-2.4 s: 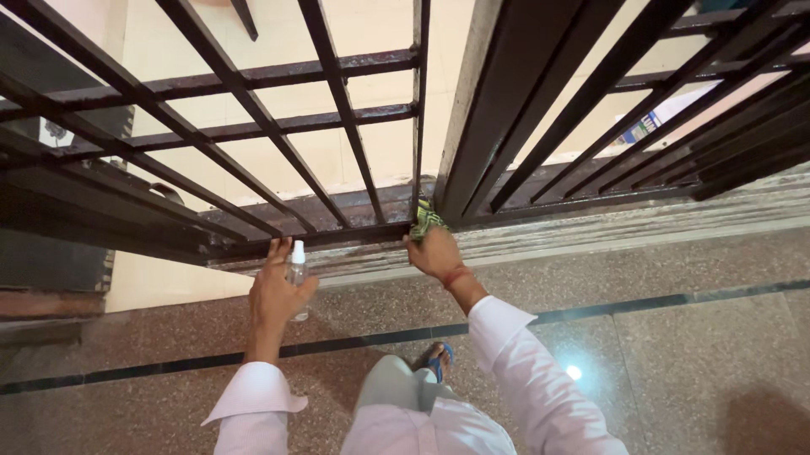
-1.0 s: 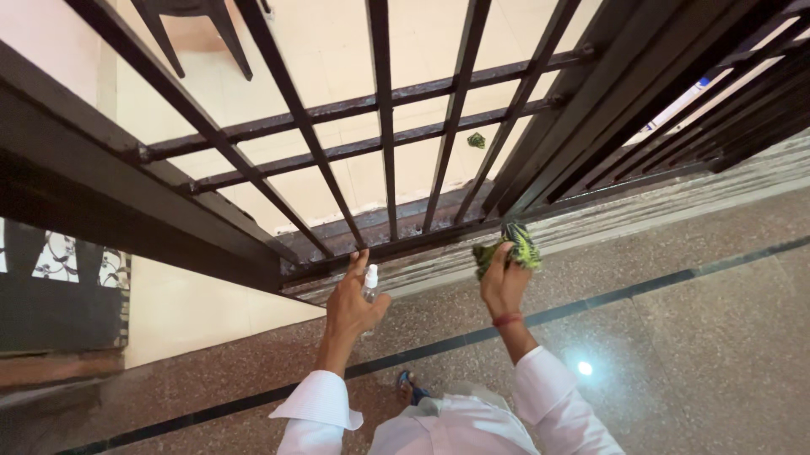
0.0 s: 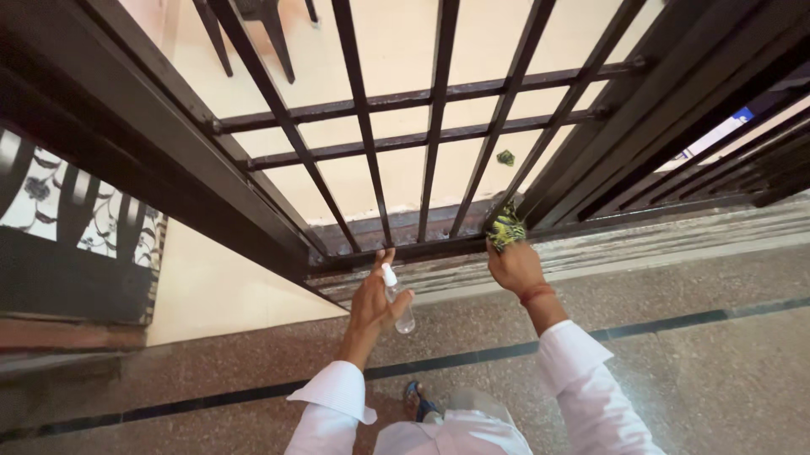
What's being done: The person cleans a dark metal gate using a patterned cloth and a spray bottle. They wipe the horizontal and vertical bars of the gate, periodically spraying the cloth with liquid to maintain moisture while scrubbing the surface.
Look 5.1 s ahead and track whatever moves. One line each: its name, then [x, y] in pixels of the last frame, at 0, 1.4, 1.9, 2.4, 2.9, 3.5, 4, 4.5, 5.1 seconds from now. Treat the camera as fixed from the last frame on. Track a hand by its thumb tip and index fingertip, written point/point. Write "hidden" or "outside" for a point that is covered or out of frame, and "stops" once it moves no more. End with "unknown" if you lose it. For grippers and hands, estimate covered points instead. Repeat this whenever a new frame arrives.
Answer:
green and black patterned cloth: [506, 227] [502, 235] [453, 242] [486, 279] [453, 236] [453, 228] [475, 238] [431, 230] [542, 262]
right hand: [489, 240]/[489, 235] [485, 251]/[486, 242] [456, 265]/[456, 239] [509, 270]/[509, 258] [455, 265]/[453, 250] [450, 252]/[453, 246] [461, 271]/[448, 260] [414, 254]/[416, 244] [543, 271]/[530, 262]

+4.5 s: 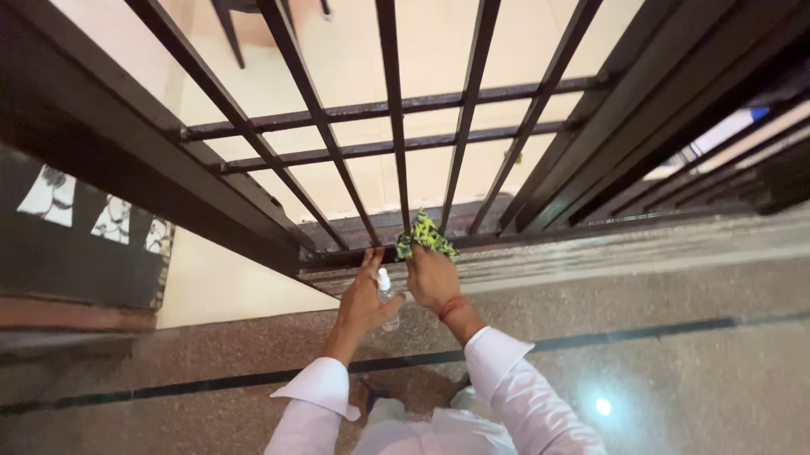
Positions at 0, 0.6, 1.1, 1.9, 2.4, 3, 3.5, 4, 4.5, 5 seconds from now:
green and black patterned cloth: [427, 236] [536, 273] [499, 243] [442, 290] [350, 325] [329, 343] [347, 370] [328, 359] [308, 269] [310, 253]
small clear spray bottle with white nozzle: [386, 298] [378, 300] [379, 304] [382, 340] [337, 341] [355, 326] [331, 292] [343, 292] [394, 343] [384, 344]
left hand: [400, 300]/[376, 248] [392, 297]/[369, 244] [392, 299]/[368, 250] [394, 334]/[388, 314] [347, 324]/[340, 335] [317, 327]/[307, 310] [332, 365]/[338, 357] [324, 366]/[327, 355] [306, 296]/[299, 265] [320, 283]/[317, 260]
right hand: [408, 260]/[411, 250] [537, 283]/[525, 273] [489, 255]/[498, 234] [437, 310]/[443, 315] [356, 315]/[356, 280] [366, 285]/[343, 314] [326, 265]/[329, 297] [341, 263]/[339, 292] [399, 311]/[387, 339] [384, 307]/[374, 341]

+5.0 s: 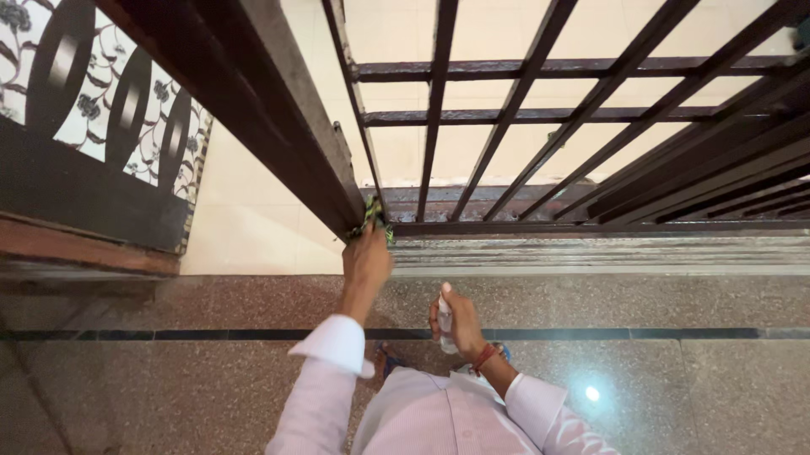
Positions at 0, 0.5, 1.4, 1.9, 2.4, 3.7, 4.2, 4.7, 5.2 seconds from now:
green and black patterned cloth: [372, 220] [374, 219] [376, 227] [375, 256] [382, 283] [375, 289] [414, 219] [390, 269] [397, 221]
small clear spray bottle with white nozzle: [445, 321] [441, 315] [463, 317] [478, 325] [470, 330] [467, 336] [461, 337] [455, 338] [447, 336]
left hand: [379, 251]/[378, 227] [380, 250]/[378, 225] [382, 257]/[377, 231] [367, 251]/[374, 262] [352, 257]/[377, 252] [358, 272]/[358, 277] [426, 246]/[422, 216] [354, 253]/[358, 251] [412, 251]/[412, 237]
right hand: [449, 284]/[434, 316] [442, 279]/[430, 313] [475, 275]/[452, 306] [488, 280]/[466, 311] [474, 282]/[456, 317] [472, 291]/[456, 326] [469, 292]/[451, 324] [464, 292]/[444, 324] [455, 292]/[437, 324]

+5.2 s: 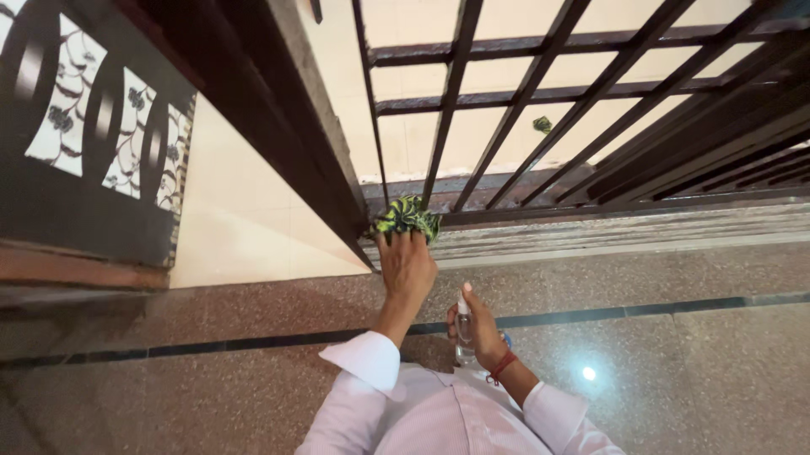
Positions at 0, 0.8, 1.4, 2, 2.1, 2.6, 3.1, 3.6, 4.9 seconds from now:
green and black patterned cloth: [405, 220] [409, 203] [434, 210] [418, 309] [401, 318] [416, 326] [403, 268] [438, 201] [439, 247]
small clear spray bottle with white nozzle: [464, 330] [463, 336] [511, 315] [475, 250] [475, 252] [471, 262] [498, 304] [509, 318] [502, 327]
left hand: [423, 249]/[421, 234] [418, 239]/[419, 221] [447, 240]/[448, 202] [403, 297]/[396, 285] [392, 311]/[389, 301] [376, 319]/[393, 307] [408, 271]/[413, 271] [452, 239]/[445, 211] [443, 253]/[439, 236]
right hand: [468, 286]/[453, 319] [468, 293]/[452, 322] [514, 271]/[498, 307] [483, 203]/[469, 241] [483, 205]/[469, 243] [481, 217]/[465, 251] [504, 259]/[488, 292] [517, 272]/[500, 306] [506, 281]/[491, 314]

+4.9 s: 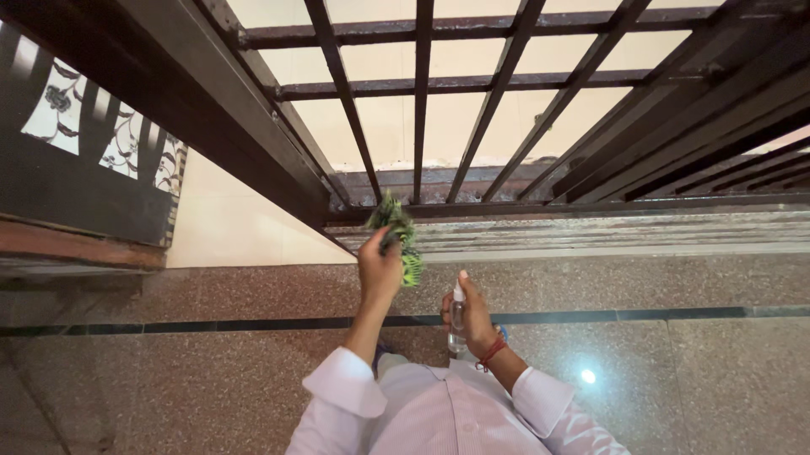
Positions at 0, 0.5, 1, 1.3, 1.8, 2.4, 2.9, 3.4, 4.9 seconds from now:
green and black patterned cloth: [396, 236] [359, 239] [330, 229] [352, 209] [356, 206] [358, 208] [400, 217] [427, 193] [413, 210]
small clear spray bottle with white nozzle: [457, 320] [459, 319] [461, 321] [458, 321] [448, 307] [449, 297] [459, 297] [460, 303] [465, 291]
left hand: [400, 242]/[398, 225] [356, 236]/[352, 232] [360, 229]/[361, 228] [371, 224]/[363, 209] [375, 232]/[373, 219] [385, 217]/[383, 220] [404, 230]/[405, 193] [419, 200]/[431, 192] [452, 242]/[432, 194]
right hand: [465, 274]/[448, 307] [467, 273]/[451, 307] [470, 275]/[452, 308] [467, 274]/[450, 306] [455, 265]/[438, 295] [461, 252]/[439, 285] [474, 251]/[451, 283] [474, 253]/[450, 286] [482, 246]/[455, 270]

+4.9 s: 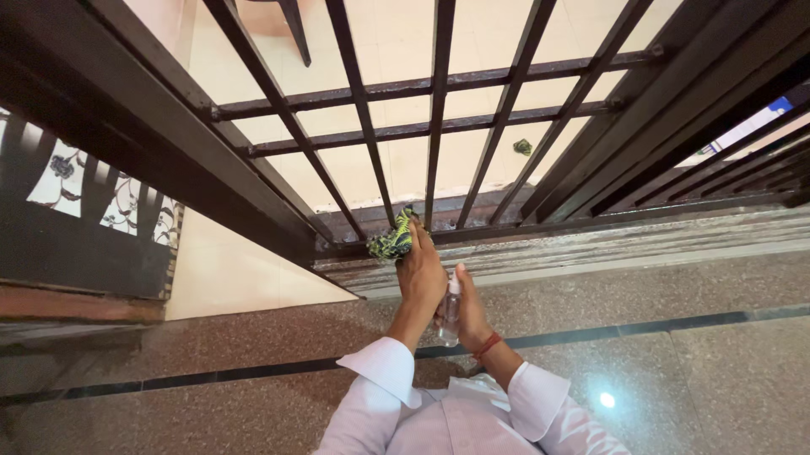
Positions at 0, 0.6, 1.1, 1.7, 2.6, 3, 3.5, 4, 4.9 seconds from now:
green and black patterned cloth: [394, 239] [400, 243] [382, 303] [375, 286] [393, 270] [403, 334] [420, 341] [420, 335] [479, 211]
small clear spray bottle with white nozzle: [451, 312] [452, 311] [450, 319] [451, 318] [450, 310] [492, 274] [518, 250] [514, 269] [492, 312]
left hand: [434, 265]/[410, 222] [417, 272]/[421, 233] [388, 306]/[381, 308] [341, 279]/[356, 275] [396, 291]/[403, 270] [389, 329]/[396, 327] [404, 337]/[412, 331] [409, 330]/[418, 330] [490, 246]/[493, 225]
right hand: [463, 267]/[440, 293] [466, 265]/[446, 301] [463, 272]/[444, 307] [464, 271]/[445, 305] [462, 266]/[442, 300] [521, 242]/[490, 264] [536, 222]/[515, 247] [531, 238]/[513, 260] [496, 286]/[485, 302]

